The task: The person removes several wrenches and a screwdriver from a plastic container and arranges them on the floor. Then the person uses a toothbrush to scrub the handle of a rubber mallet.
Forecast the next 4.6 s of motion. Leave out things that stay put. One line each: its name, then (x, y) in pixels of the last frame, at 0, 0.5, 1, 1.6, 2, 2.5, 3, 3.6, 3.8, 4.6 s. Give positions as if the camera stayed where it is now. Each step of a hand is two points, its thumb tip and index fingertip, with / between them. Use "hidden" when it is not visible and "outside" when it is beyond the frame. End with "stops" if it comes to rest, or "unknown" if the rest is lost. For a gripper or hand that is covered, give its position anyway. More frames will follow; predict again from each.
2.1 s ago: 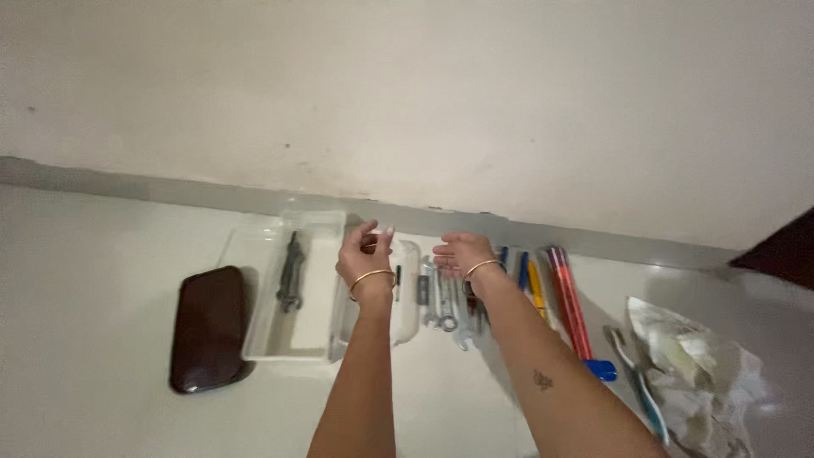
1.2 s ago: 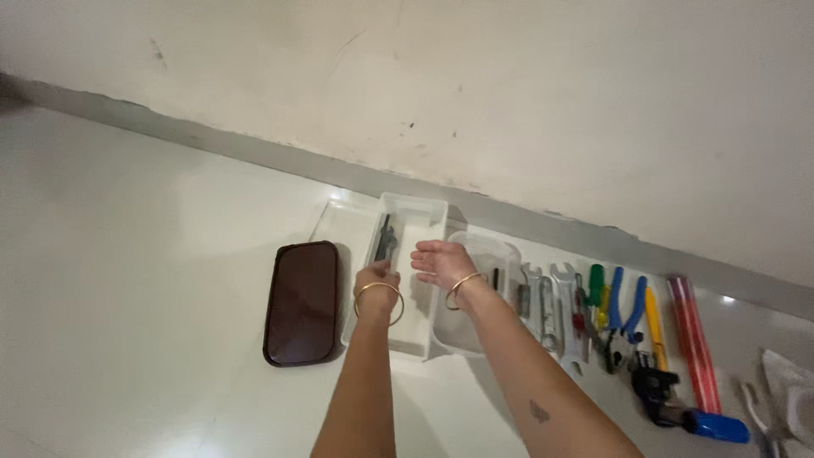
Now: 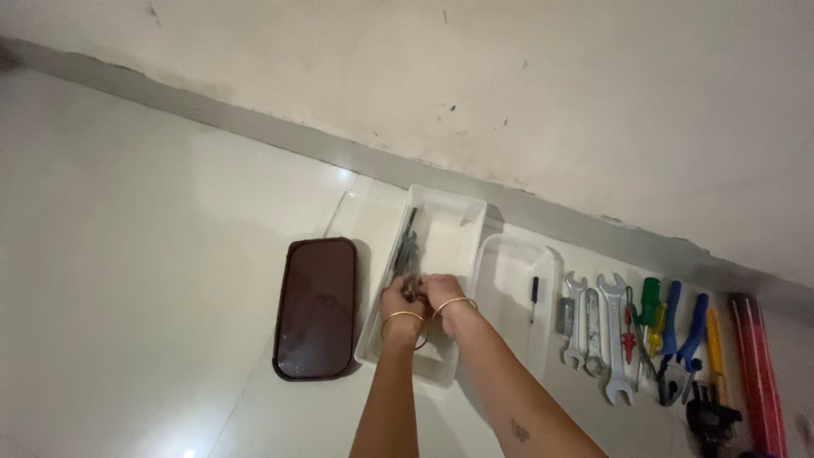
silver open-ended wrench: (411, 263) (437, 251) (512, 220) outside outside outside (747, 289) (654, 302) (633, 309) (620, 312)
left hand: (421, 296)/(413, 275) (421, 279)/(422, 269) (493, 235)/(483, 220) (728, 256)/(727, 250) outside (794, 311)/(789, 300) (685, 317)/(688, 310) (620, 330)/(620, 314) (603, 340)/(605, 324) (608, 340)/(591, 330)
right hand: (425, 280)/(414, 287) (421, 264)/(419, 282) (494, 211)/(482, 232) (749, 198)/(725, 204) outside outside/(806, 257) (729, 269)/(706, 273) (646, 287)/(634, 293) (625, 297)/(611, 302) (616, 304)/(606, 311)

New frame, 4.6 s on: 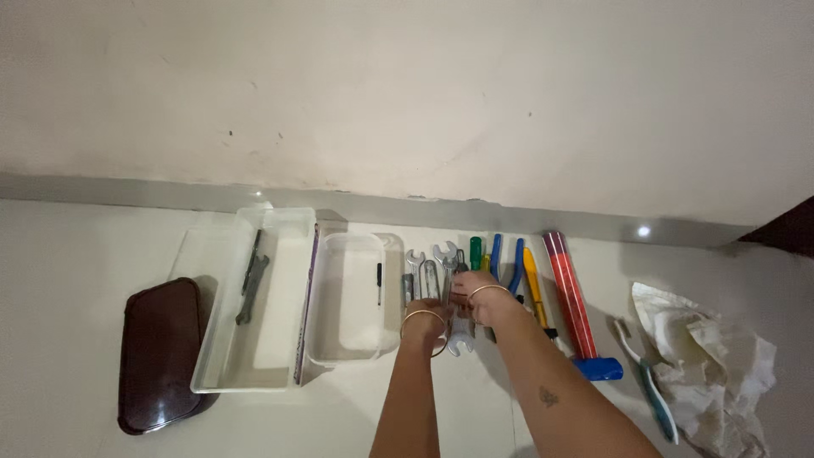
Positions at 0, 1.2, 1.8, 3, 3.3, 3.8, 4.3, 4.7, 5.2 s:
silver open-ended wrench: (448, 282) (431, 306) (431, 306) (431, 306) (431, 306) (431, 306) (431, 306) (431, 306) hidden
dark grey open-ended wrench: (252, 290) (252, 290) hidden (255, 286) (259, 289) (263, 295) (278, 299) (266, 256) (334, 234)
left hand: (453, 309)/(443, 304) (289, 217)/(288, 212) (218, 266)/(215, 265) (281, 312)/(268, 305) (279, 313)/(275, 315) (271, 316)/(262, 317) (292, 333)/(286, 335) (272, 297)/(275, 292) (339, 277)/(338, 259)
right hand: (451, 276)/(445, 284) (381, 219)/(379, 217) (283, 241)/(281, 246) (270, 265)/(274, 276) (273, 268)/(273, 283) (275, 273)/(273, 290) (270, 282)/(283, 287) (285, 258)/(277, 255) (358, 223)/(340, 223)

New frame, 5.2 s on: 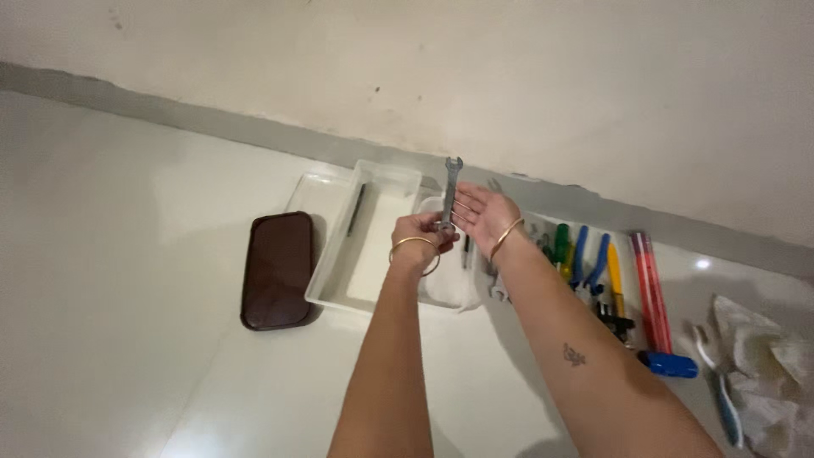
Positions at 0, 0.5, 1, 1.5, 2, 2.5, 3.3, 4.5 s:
dark grey open-ended wrench: (450, 195) (516, 231) (516, 253) (509, 262) (505, 258) (508, 260) (513, 265) (513, 265)
left hand: (450, 232)/(450, 217) (515, 266)/(508, 252) (519, 284)/(511, 276) (515, 287)/(506, 280) (516, 285)/(506, 280) (469, 235)/(470, 228) (381, 261)/(361, 237) (382, 258)/(371, 247)
right hand: (479, 186)/(457, 185) (541, 222)/(520, 221) (531, 245)/(518, 245) (524, 251)/(517, 255) (510, 246)/(504, 249) (472, 224)/(468, 226) (387, 223)/(384, 219) (368, 229)/(362, 226)

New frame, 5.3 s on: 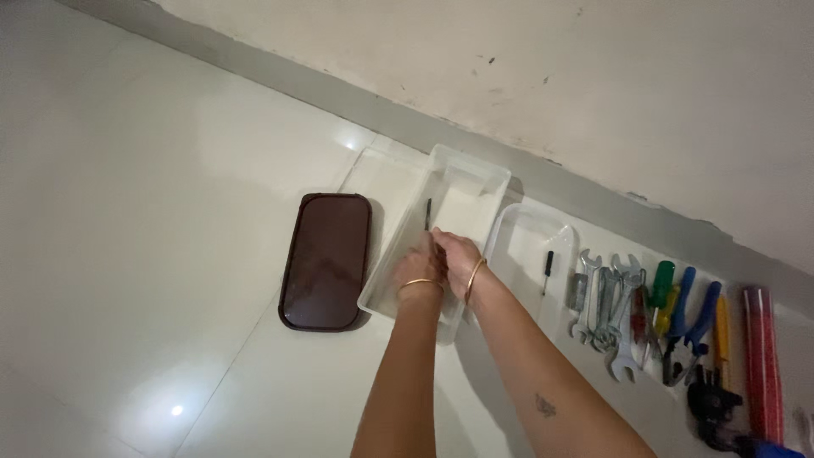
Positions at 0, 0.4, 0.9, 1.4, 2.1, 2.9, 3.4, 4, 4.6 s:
thin dark metal blade: (427, 223) (430, 224) (440, 216) (452, 206) (729, 199) (769, 312) (730, 312) (723, 312) (753, 312)
left hand: (437, 259)/(426, 249) (435, 270)/(433, 236) (435, 261)/(427, 251) (443, 234)/(439, 224) (674, 210)/(672, 209) (697, 318)/(688, 301) (651, 336)/(648, 324) (637, 349)/(635, 322) (588, 277)/(590, 263)
right hand: (438, 229)/(424, 236) (440, 226)/(436, 238) (445, 226)/(440, 240) (481, 205)/(474, 211) (731, 192)/(720, 179) (689, 278)/(675, 272) (658, 305)/(642, 298) (644, 311)/(627, 299) (660, 302)/(637, 292)

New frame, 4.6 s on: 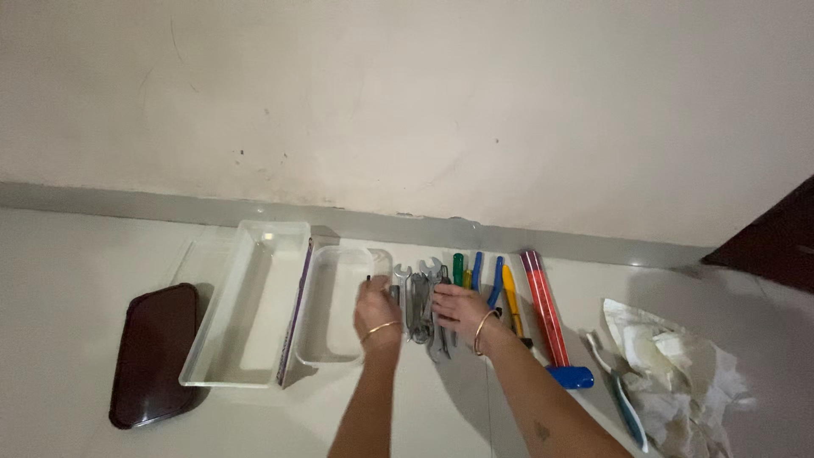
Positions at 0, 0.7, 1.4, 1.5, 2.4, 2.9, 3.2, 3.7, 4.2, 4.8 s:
small black screwdriver: (368, 280) (366, 281) (369, 268) (388, 259) (497, 296) (481, 314) (468, 318) hidden hidden hidden
blue and white toothbrush: (617, 388) (617, 388) (617, 388) (617, 388) (617, 388) (617, 388) (617, 388) (617, 388) (606, 377) (593, 365)
left hand: (386, 293)/(386, 280) (368, 283)/(353, 283) (369, 280)/(367, 274) (391, 271)/(392, 264) (494, 323)/(492, 314) (483, 329)/(478, 323) (470, 319)/(463, 312) (437, 277)/(430, 262) (430, 273)/(429, 261) (468, 322)/(470, 318)
right hand: (448, 293)/(438, 290) (455, 267)/(442, 276) (456, 275)/(457, 277) (457, 273)/(453, 273) (504, 280)/(500, 277) (492, 295)/(486, 295) (481, 295)/(473, 294) (448, 300)/(437, 310) (480, 326)/(484, 311) (580, 352)/(585, 357)

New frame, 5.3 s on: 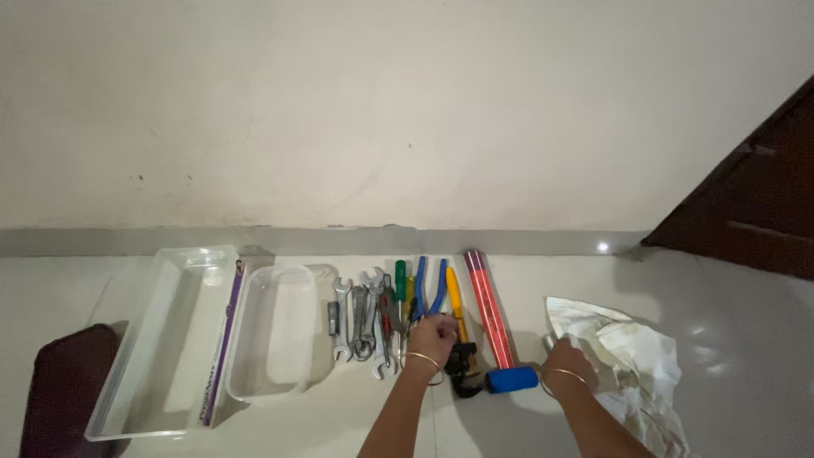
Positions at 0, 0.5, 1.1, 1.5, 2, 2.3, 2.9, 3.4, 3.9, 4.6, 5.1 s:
blue and white toothbrush: (555, 352) (516, 332) (527, 320) (507, 264) (588, 52) outside hidden hidden hidden hidden hidden
mallet with red handle and blue head: (491, 316) (494, 314) (477, 325) (436, 316) (346, 273) hidden hidden hidden hidden hidden hidden
left hand: (453, 333)/(454, 322) (452, 324)/(454, 314) (445, 322)/(470, 245) (427, 346)/(420, 323) (395, 277)/(397, 286) (416, 266)/(418, 276) (411, 261)/(409, 269) (391, 280)/(394, 291) (389, 280)/(385, 270) unknown
right hand: (541, 360)/(560, 348) (491, 339)/(512, 339) (484, 343)/(496, 330) (481, 320)/(481, 301) (499, 72)/(494, 53) (460, 18)/(495, 20) outside outside outside unknown

